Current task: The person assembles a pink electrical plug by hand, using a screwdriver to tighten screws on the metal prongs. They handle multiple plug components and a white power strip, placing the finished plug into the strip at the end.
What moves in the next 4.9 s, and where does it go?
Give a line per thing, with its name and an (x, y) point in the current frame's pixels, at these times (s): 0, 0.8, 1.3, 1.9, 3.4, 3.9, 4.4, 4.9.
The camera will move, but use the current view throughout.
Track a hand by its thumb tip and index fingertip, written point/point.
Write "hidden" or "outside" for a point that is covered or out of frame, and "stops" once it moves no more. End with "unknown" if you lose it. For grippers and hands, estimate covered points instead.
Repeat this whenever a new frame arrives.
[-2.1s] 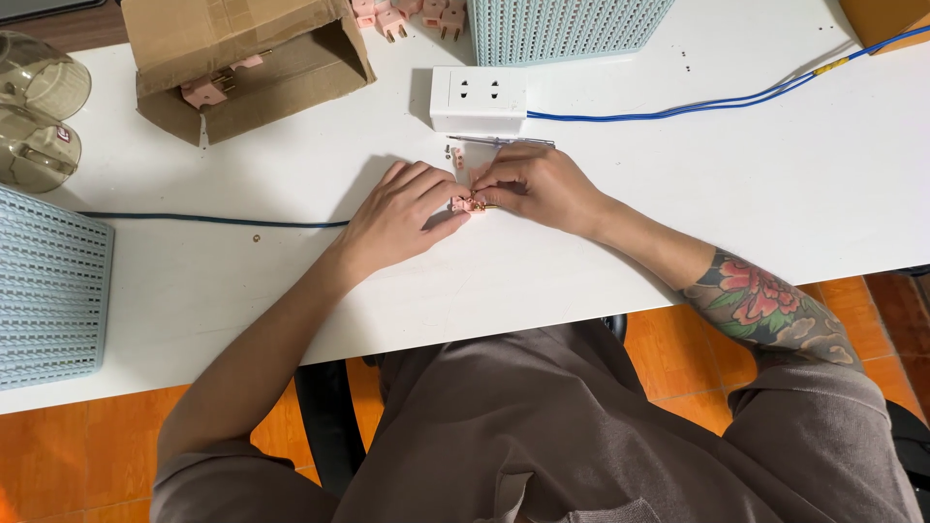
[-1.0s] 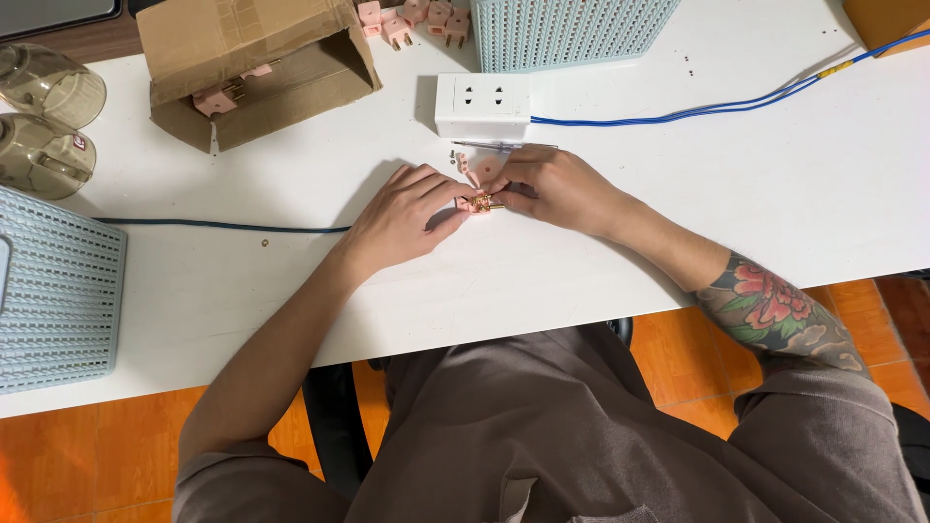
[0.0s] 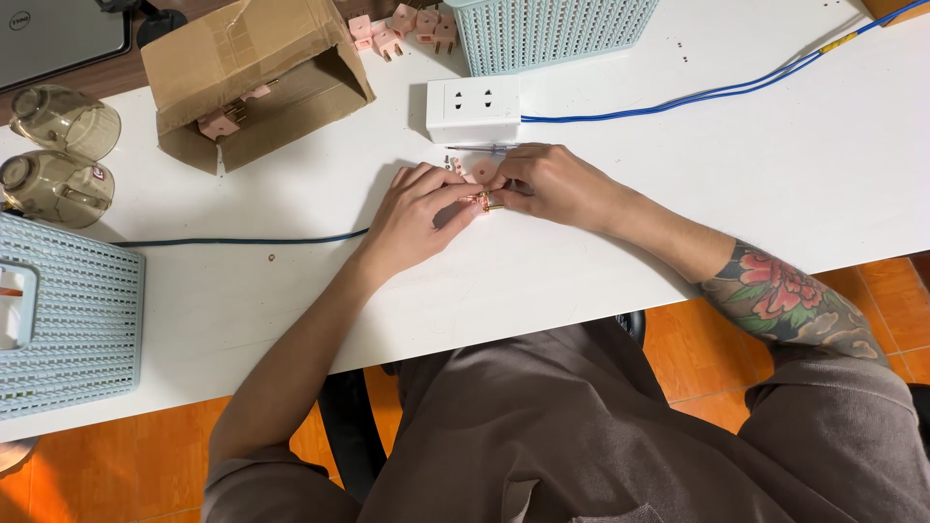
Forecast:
left hand: (477, 209)/(478, 194) (466, 214)/(474, 191) (463, 214)/(473, 187) (460, 215)/(472, 187) (452, 199)/(471, 185) (457, 200)/(474, 184) (465, 216)/(475, 198) (466, 215)/(471, 212)

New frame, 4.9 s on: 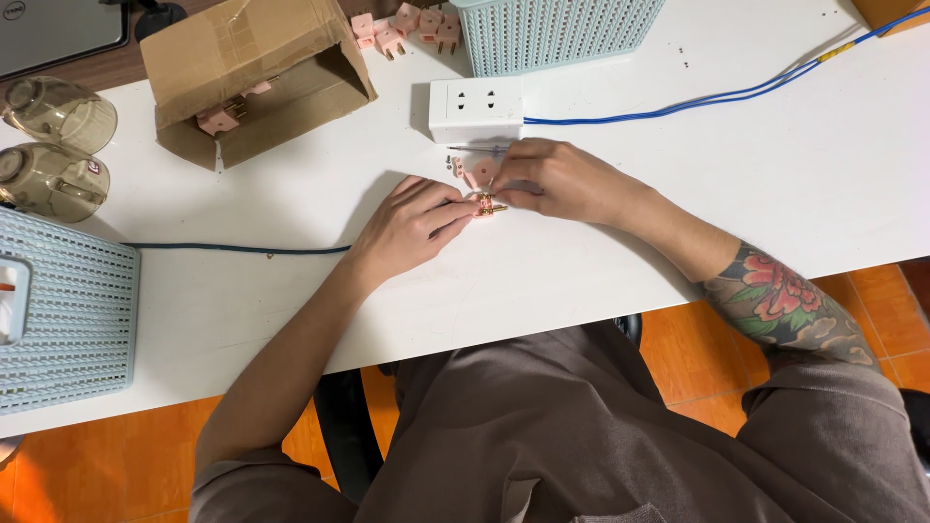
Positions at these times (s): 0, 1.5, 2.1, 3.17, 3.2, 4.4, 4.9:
clear-handled screwdriver: (497, 148) (497, 147) (492, 160) stops
right hand: (500, 196)/(501, 187) (505, 137)/(484, 103) (502, 152)/(477, 120) (481, 172)/(465, 137) stops

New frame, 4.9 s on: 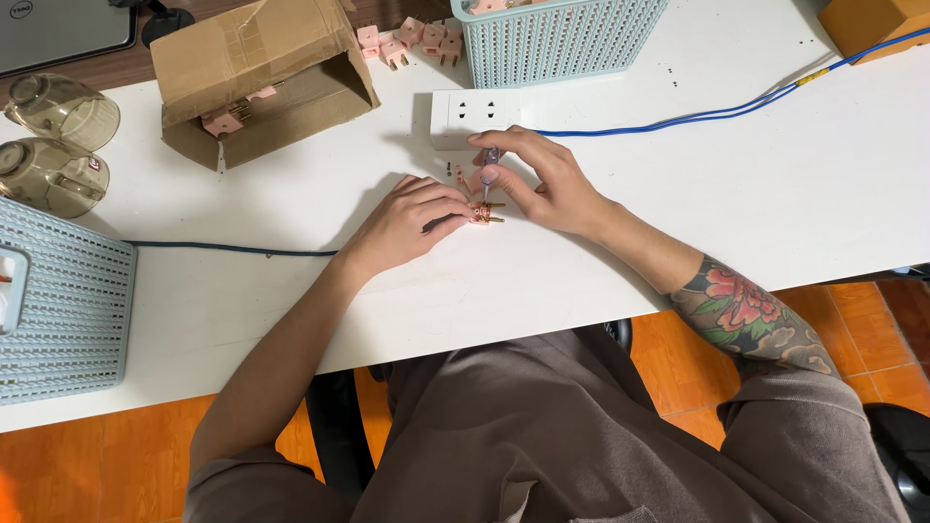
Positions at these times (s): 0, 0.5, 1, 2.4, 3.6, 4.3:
clear-handled screwdriver: (490, 170) (487, 171) (490, 177) (489, 171) (501, 149) (490, 163)
right hand: (484, 171)/(472, 141) (483, 175)/(473, 143) (481, 179)/(474, 149) (483, 174)/(473, 145) (495, 159)/(500, 127) (510, 174)/(505, 171)

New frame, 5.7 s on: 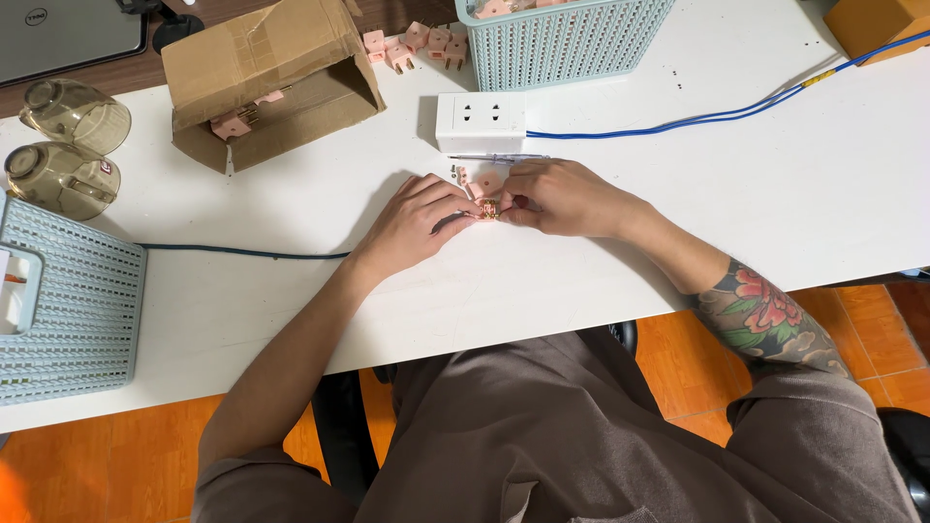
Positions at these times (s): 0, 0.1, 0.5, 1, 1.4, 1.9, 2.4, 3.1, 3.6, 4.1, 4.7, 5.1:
left hand: (475, 220)/(475, 214) (476, 220)/(475, 215) (476, 217)/(475, 213) (481, 220)/(475, 210) (476, 203)/(477, 201) (470, 200)/(477, 195) (468, 198)/(476, 200) (467, 215)/(470, 205) (467, 215)/(465, 209) (470, 217)/(467, 213) (466, 218)/(463, 221) (466, 218)/(466, 221)
right hand: (506, 216)/(513, 215) (505, 217)/(511, 216) (503, 215)/(505, 213) (501, 207)/(500, 203) (496, 208)/(492, 201) (487, 200)/(481, 195) (482, 199)/(479, 195) (502, 208)/(501, 199) (495, 215)/(493, 207) (490, 216)/(488, 208) (492, 221)/(487, 216) (495, 224)/(498, 220)

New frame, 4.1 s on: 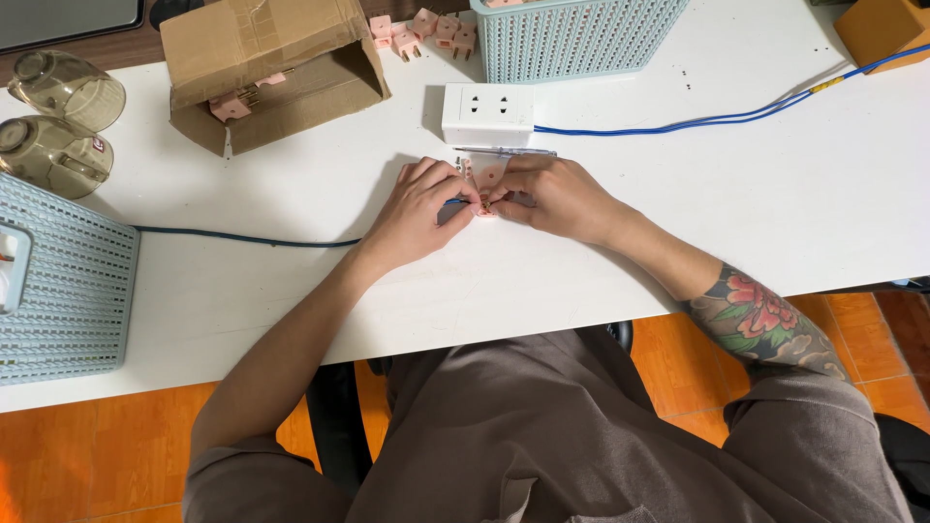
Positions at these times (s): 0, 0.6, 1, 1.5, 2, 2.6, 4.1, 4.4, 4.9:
clear-handled screwdriver: (506, 151) (506, 151) (506, 151) (506, 151) (506, 151) (506, 151) (528, 148) (509, 173) (496, 187)
right hand: (494, 209)/(493, 202) (496, 215)/(491, 210) (499, 219)/(502, 214) (499, 215)/(504, 215) (501, 217)/(506, 215) (506, 215)/(506, 217) (549, 129)/(534, 109) (516, 158)/(500, 140) (493, 183)/(482, 158)

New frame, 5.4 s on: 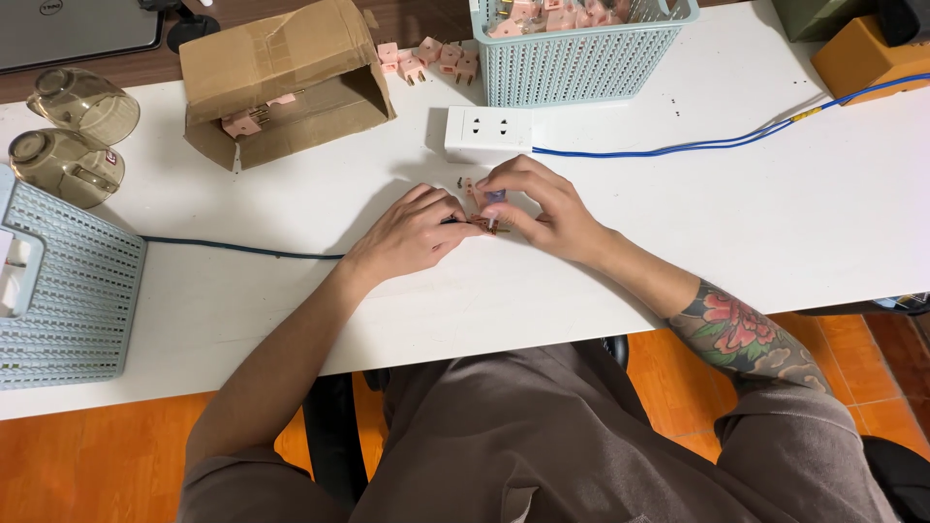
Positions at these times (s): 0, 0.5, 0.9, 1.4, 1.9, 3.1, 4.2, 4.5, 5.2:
clear-handled screwdriver: (494, 206) (495, 206) (494, 207) (497, 208) (496, 208) (531, 166) (505, 193) stops
small pink cord clamp: (469, 185) (469, 185) (469, 185) (469, 185) (469, 185) (487, 198) (478, 217) stops
left hand: (464, 226)/(475, 235) (464, 225)/(475, 236) (464, 225)/(478, 235) (464, 224)/(475, 234) (463, 225)/(476, 234) (483, 211)/(480, 191) (494, 238)/(484, 210) stops
right hand: (492, 209)/(481, 184) (492, 206)/(479, 185) (492, 205)/(479, 186) (492, 208)/(487, 186) (492, 208)/(490, 187) (525, 165)/(541, 136) (497, 193)/(505, 166) stops

